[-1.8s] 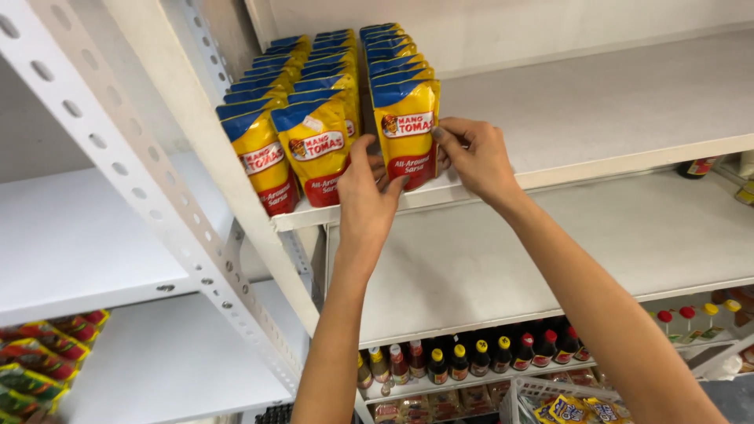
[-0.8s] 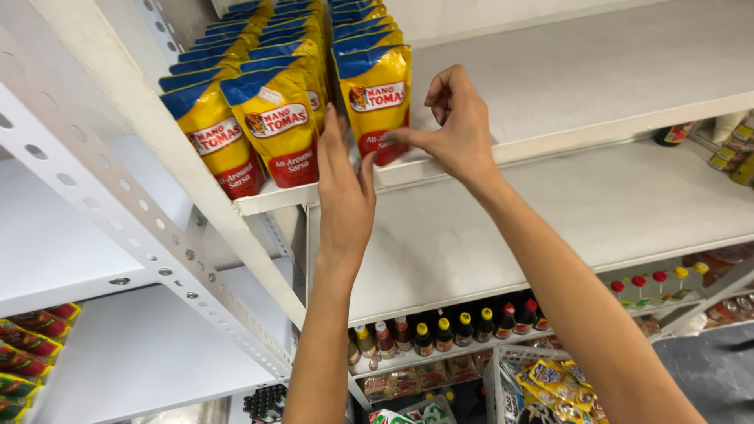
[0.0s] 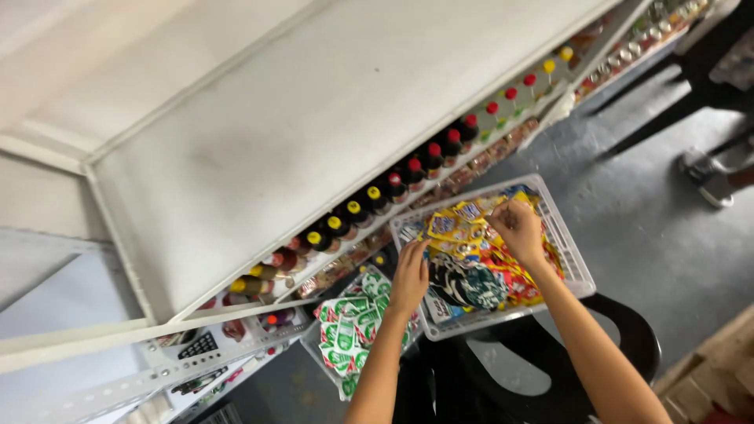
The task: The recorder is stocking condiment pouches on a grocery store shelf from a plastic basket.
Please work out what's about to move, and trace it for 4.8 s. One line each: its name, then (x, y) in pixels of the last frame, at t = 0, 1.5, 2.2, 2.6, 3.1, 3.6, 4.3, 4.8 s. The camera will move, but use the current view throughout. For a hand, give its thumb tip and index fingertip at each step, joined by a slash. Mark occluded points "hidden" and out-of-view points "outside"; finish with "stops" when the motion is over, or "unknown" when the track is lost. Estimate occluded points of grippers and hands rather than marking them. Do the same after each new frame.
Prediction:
black and teal patterned cloth: (464, 283) (528, 305) (461, 257) (383, 287) (384, 292) (401, 336) (341, 358) (339, 330)
yellow Mang Tomas sauce pouch: hidden hidden hidden (390, 318) (343, 342) (387, 364) hidden hidden
left hand: (425, 260)/(427, 238) (509, 246)/(531, 223) (453, 288)/(437, 258) (405, 335)/(386, 305) (357, 360)/(322, 328) (374, 372)/(387, 323) (352, 335)/(374, 297) (360, 331)/(387, 298)
right hand: (488, 217)/(497, 217) (546, 318)/(536, 314) (461, 309)/(460, 274) (420, 288)/(407, 253) (396, 288)/(390, 276) (406, 321)/(400, 295) (357, 416)/(356, 349) (370, 345)/(374, 287)

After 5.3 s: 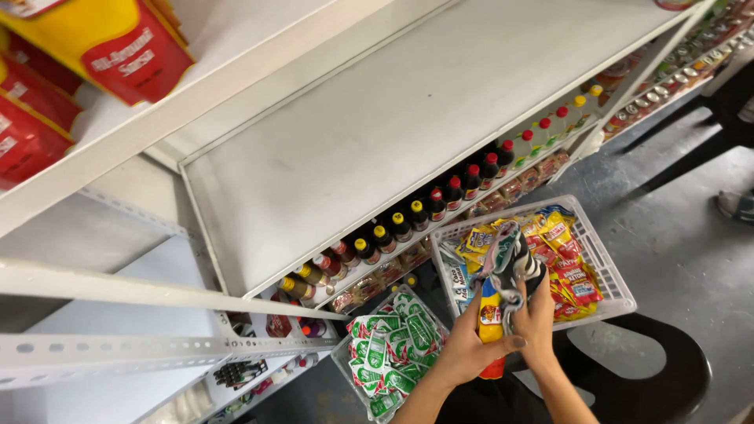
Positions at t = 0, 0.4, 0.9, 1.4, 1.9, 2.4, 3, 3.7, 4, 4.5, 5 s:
black and teal patterned cloth: (514, 265) (523, 262) (487, 319) stops
yellow Mang Tomas sauce pouch: (491, 327) (486, 305) (445, 254) outside outside outside outside outside outside stops
left hand: (521, 339)/(506, 289) (477, 292)/(485, 277) (439, 251)/(428, 223) (247, 138)/(169, 88) outside outside outside outside outside outside (343, 133)/(315, 46)
right hand: (517, 279)/(523, 263) (522, 281)/(540, 267) (472, 266)/(467, 257) (273, 22)/(272, 23) outside outside outside outside outside outside outside

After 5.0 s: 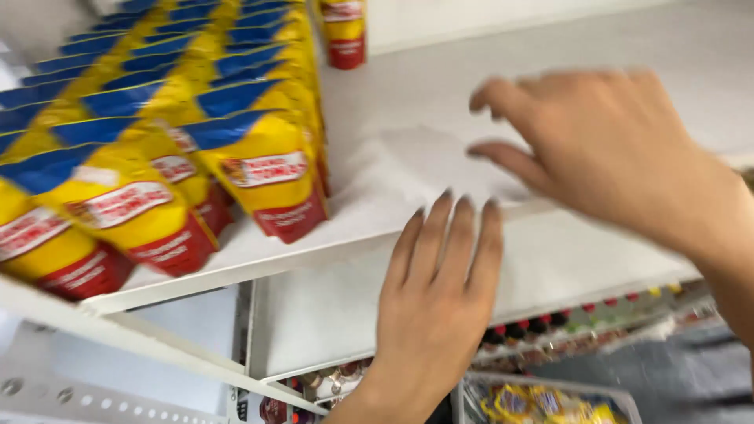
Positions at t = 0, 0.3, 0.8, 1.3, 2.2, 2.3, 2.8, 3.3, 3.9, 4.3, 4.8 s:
yellow Mang Tomas sauce pouch: hidden hidden (571, 416) (571, 416) (571, 416) (571, 416) (566, 406) (566, 421) outside outside outside
left hand: (481, 268)/(488, 207) (521, 370)/(526, 348) outside outside outside outside (596, 408)/(565, 389) (593, 408)/(573, 403) outside outside outside
right hand: (485, 157)/(491, 105) (591, 371)/(596, 343) outside outside outside outside outside outside outside outside outside

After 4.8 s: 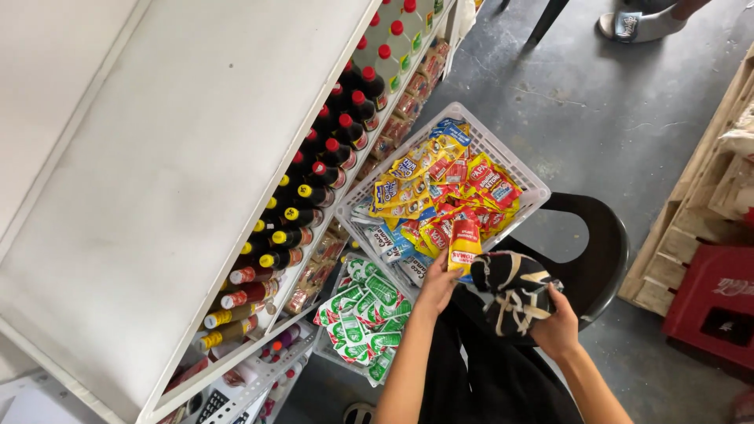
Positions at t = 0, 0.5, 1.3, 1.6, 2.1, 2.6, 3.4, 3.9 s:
black and teal patterned cloth: (514, 294) (411, 298) (416, 295) (376, 319) (459, 303) (353, 383) (398, 326) (410, 312)
yellow Mang Tomas sauce pouch: (464, 245) (443, 254) (394, 275) (349, 267) (340, 293) (334, 297) (321, 305) (305, 318)
left hand: (462, 270)/(455, 243) (418, 316)/(417, 292) (363, 331)/(358, 304) (344, 307)/(344, 271) (320, 313)/(326, 287) (385, 357)/(376, 317) (302, 344)/(310, 299) (271, 359)/(301, 299)
right hand: (549, 285)/(518, 279) (404, 326)/(391, 297) (427, 251)/(432, 268) (387, 350)/(379, 338) (516, 294)/(492, 273) (350, 373)/(330, 307) (416, 358)/(383, 353) (400, 311)/(400, 263)

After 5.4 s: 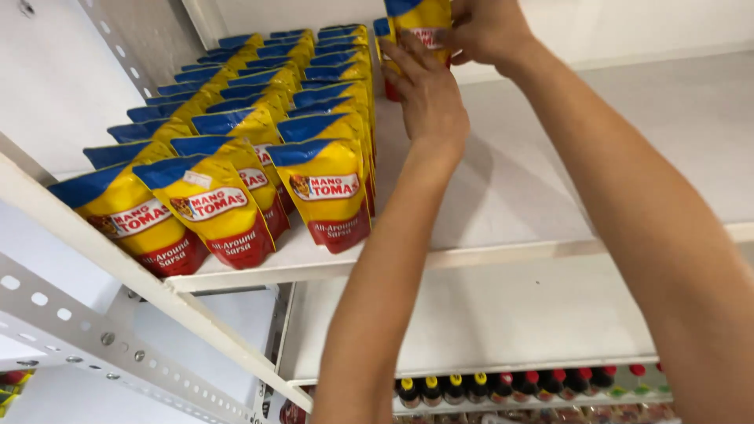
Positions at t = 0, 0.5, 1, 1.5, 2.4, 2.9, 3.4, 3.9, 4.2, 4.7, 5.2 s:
yellow Mang Tomas sauce pouch: (422, 35) (403, 55) (405, 59) (404, 55) (438, 122) hidden hidden hidden hidden hidden hidden
left hand: (436, 94)/(413, 32) (440, 112)/(409, 79) (441, 122)/(408, 92) (443, 125)/(413, 93) unknown
right hand: (433, 33)/(431, 22) (421, 43)/(424, 44) (429, 82)/(425, 78) (429, 75)/(429, 76) outside outside outside outside outside outside outside

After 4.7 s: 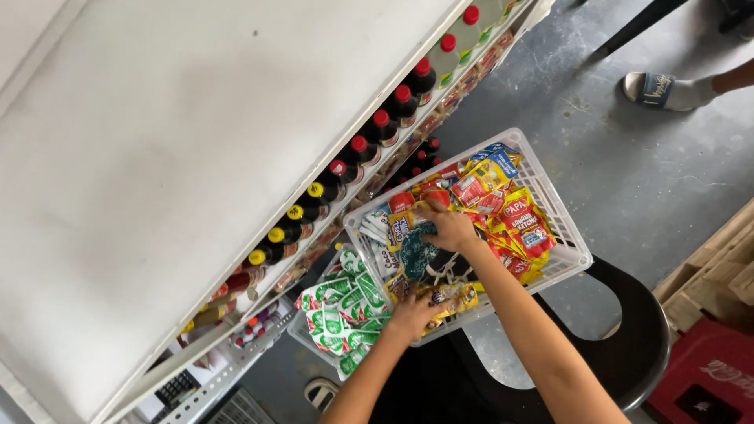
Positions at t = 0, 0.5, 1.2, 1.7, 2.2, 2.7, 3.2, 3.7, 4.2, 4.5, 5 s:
black and teal patterned cloth: (431, 253) (458, 307) (503, 278) (447, 289) (471, 329) outside outside outside outside outside outside
yellow Mang Tomas sauce pouch: (402, 206) (402, 206) (409, 227) (446, 420) outside outside outside outside outside outside hidden
left hand: (422, 327)/(451, 301) (409, 258)/(407, 247) (414, 261)/(418, 230) (437, 333)/(440, 313) outside/(462, 386) outside/(376, 374) outside/(381, 420) outside/(377, 396) outside outside/(355, 409) outside
right hand: (422, 242)/(413, 208) (459, 300)/(439, 284) (542, 267)/(527, 238) (443, 311)/(443, 280) (491, 297)/(474, 281) outside outside outside outside outside outside

